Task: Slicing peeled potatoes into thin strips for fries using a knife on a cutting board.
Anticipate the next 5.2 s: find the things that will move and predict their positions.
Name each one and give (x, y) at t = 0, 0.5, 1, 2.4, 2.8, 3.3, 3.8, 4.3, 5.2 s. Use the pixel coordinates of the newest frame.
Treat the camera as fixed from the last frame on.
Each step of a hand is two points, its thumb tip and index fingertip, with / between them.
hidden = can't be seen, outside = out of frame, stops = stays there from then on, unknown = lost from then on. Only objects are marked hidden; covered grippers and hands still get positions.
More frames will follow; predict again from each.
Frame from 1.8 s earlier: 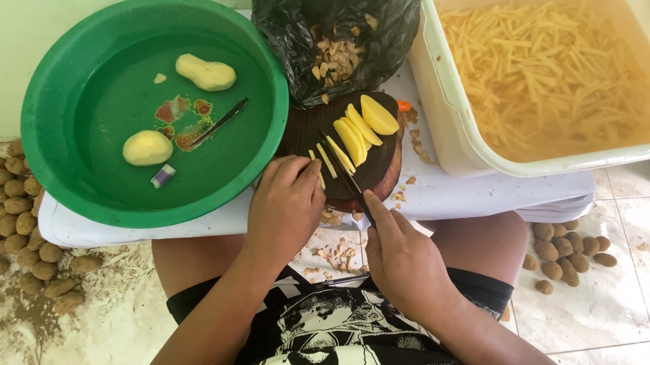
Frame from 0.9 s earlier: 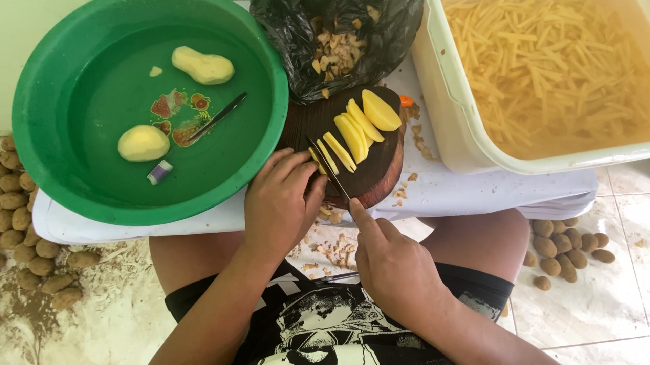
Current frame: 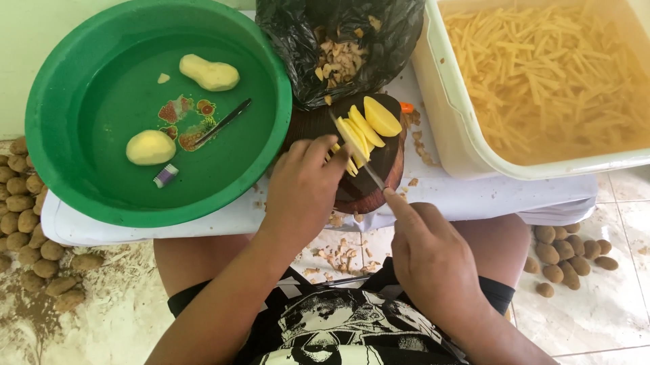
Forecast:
black-handled kitchen knife: (374, 176) (352, 193) (352, 184) (344, 195) (350, 188) (354, 197) (367, 208) (384, 196) (378, 185)
bunch of thin potato strips: (343, 159) (319, 164) (322, 168) (326, 162) (327, 160) (329, 157) (330, 158) (341, 161) (335, 161)
left hand: (338, 169)/(345, 145) (300, 173)/(308, 157) (306, 187)/(307, 175) (322, 185)/(314, 165) (323, 182)/(315, 164) (323, 179)/(315, 162) (323, 178)/(317, 162) (330, 176)/(326, 149) (316, 176)/(323, 155)
right hand: (404, 232)/(393, 191) (379, 241)/(369, 201) (377, 235)/(373, 195) (370, 242)/(362, 202) (375, 235)/(374, 195) (378, 247)/(373, 205) (397, 260)/(396, 218) (416, 245)/(400, 213) (404, 221)/(398, 188)

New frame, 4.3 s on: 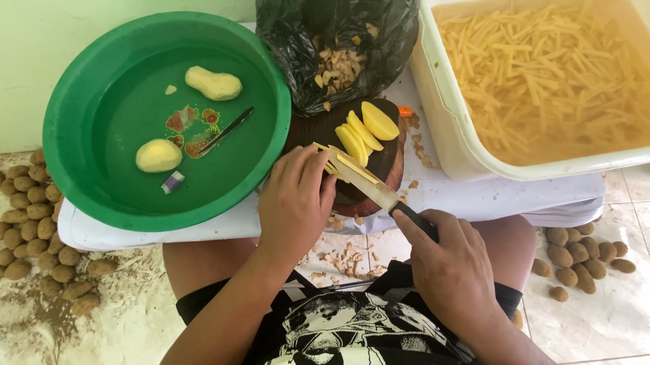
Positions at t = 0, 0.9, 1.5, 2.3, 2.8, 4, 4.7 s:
black-handled kitchen knife: (384, 197) (377, 186) (371, 195) (397, 184) (590, 101) (605, 89) (607, 92)
bunch of thin potato strips: (340, 163) (335, 163) (332, 167) (361, 141) (551, 61) hidden hidden
left hand: (330, 177)/(325, 151) (316, 178)/(323, 157) (327, 173)/(324, 159) (351, 155)/(359, 132) (532, 58)/(541, 47) (477, 113)/(476, 85) (505, 69)/(527, 81)
right hand: (417, 245)/(400, 213) (404, 221)/(397, 188) (409, 222)/(392, 198) (436, 220)/(416, 191) (628, 145)/(605, 117) (641, 125)/(617, 111) (646, 128)/(627, 109)

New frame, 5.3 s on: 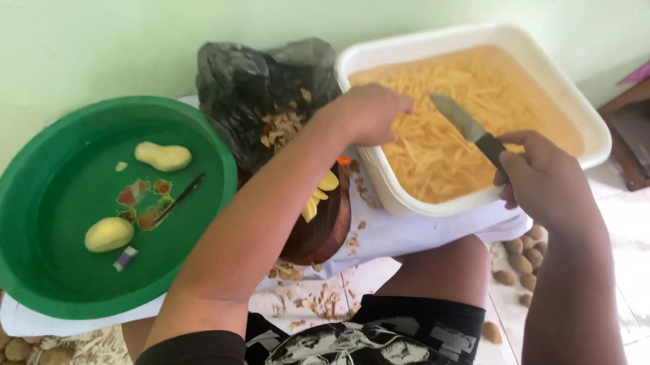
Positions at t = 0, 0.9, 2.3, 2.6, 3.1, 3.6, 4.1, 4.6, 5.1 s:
black-handled kitchen knife: (475, 134) (483, 137) (497, 122) (342, 209) (297, 229) (293, 230) (293, 229) (292, 228) (307, 227)
peeled potato slice: (308, 209) hidden (282, 214) (269, 213) (267, 213) (272, 211) (272, 209) (273, 209) (271, 214)
left hand: (384, 135)/(407, 113) (404, 141)/(398, 144) (273, 218)/(279, 214) (273, 233)/(268, 220) (274, 230)/(269, 215) (275, 230)/(269, 213) (274, 228)/(268, 210) (275, 231)/(269, 207) (278, 234)/(271, 214)
right hand: (512, 160)/(502, 147) (515, 161)/(504, 148) (521, 163)/(522, 140) (367, 256)/(366, 215) (324, 274)/(311, 236) (322, 279)/(307, 233) (320, 280)/(306, 233) (322, 276)/(303, 232) (329, 274)/(321, 231)

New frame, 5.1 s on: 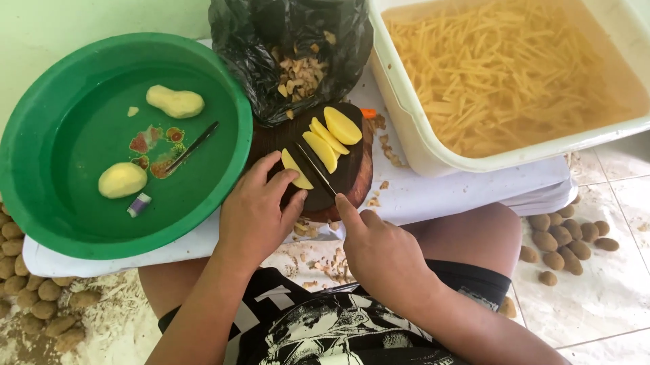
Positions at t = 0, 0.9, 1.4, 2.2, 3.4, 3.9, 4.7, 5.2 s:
black-handled kitchen knife: (331, 189) (319, 196) (325, 192) (328, 190) (377, 166) (344, 188) (318, 196) (313, 195)
peeled potato slice: (296, 171) (295, 169) (293, 170) (297, 167) (308, 162) stops
bundle of cut potato sticks: hidden hidden hidden hidden (305, 183) (299, 179) (296, 177) (296, 171)
left hand: (300, 196)/(293, 174) (296, 191)/(288, 168) (297, 190)/(288, 172) (297, 192)/(284, 170) (303, 155)/(305, 157) (290, 176)/(289, 163) (293, 192)/(289, 176) (292, 190)/(290, 175)
right hand: (353, 238)/(346, 194) (343, 249)/(332, 200) (347, 232)/(345, 195) (359, 240)/(338, 195) (404, 217)/(386, 180) (368, 231)/(363, 189) (341, 247)/(334, 199) (339, 245)/(327, 196)

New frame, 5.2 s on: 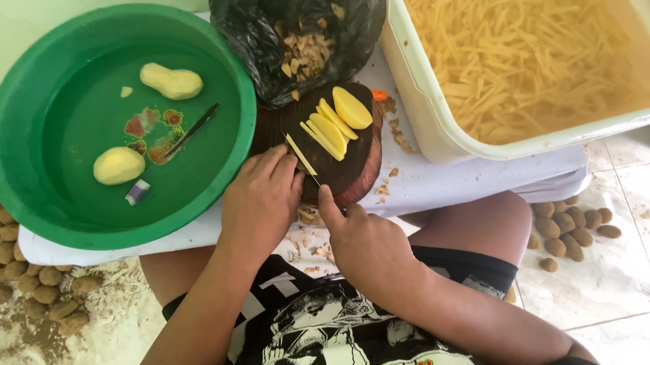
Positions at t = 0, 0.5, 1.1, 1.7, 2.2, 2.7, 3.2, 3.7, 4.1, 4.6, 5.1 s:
black-handled kitchen knife: (317, 182) (329, 181) (319, 183) (331, 191) (346, 175) (346, 180) (346, 180) (346, 183) (455, 141) (533, 115) (534, 115)
bundle of cut potato sticks: (300, 157) (298, 161) (302, 158) (302, 157) (303, 156) (308, 154) (311, 153) (311, 154) (414, 78) hidden hidden
left hand: (295, 177)/(293, 161) (296, 176)/(293, 162) (294, 179)/(292, 164) (297, 176)/(292, 162) (296, 175)/(295, 162) (305, 169)/(298, 163) (315, 159)/(312, 155) (297, 162)/(303, 147) (307, 179)/(301, 155) (309, 181)/(305, 158) (327, 144)/(338, 120)
right hand: (343, 234)/(332, 184) (351, 231)/(349, 185) (344, 238)/(337, 186) (355, 231)/(351, 190) (371, 219)/(363, 177) (376, 213)/(364, 181) (378, 208)/(362, 182) (384, 208)/(362, 182) (496, 205)/(472, 153) (545, 178)/(559, 131) (547, 175)/(560, 130)

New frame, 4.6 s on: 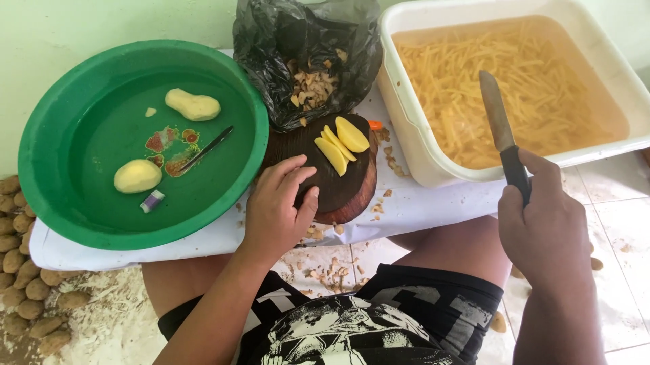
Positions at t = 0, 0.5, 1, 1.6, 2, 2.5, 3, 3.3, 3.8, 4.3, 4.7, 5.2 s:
black-handled kitchen knife: (506, 143) (506, 143) (505, 141) (364, 185) (337, 194) (338, 193) (338, 193) (336, 193) (332, 198) (335, 194) (333, 197) (333, 199)
thick potato slice: (331, 156) (336, 157) (331, 166) (313, 179) stops
left hand: (313, 192)/(311, 171) (331, 160)/(341, 140) (321, 158)/(325, 155) (309, 196)/(305, 181) (314, 195)/(305, 172) stops
right hand: (518, 197)/(527, 157) (519, 194)/(528, 156) (516, 192)/(527, 156) (387, 227)/(384, 191) (362, 230)/(354, 200) (366, 231)/(358, 200) (367, 230)/(357, 201) (365, 227)/(355, 200) (361, 242)/(345, 203) (359, 229)/(354, 198) (360, 234)/(351, 202) (358, 235)/(351, 204)

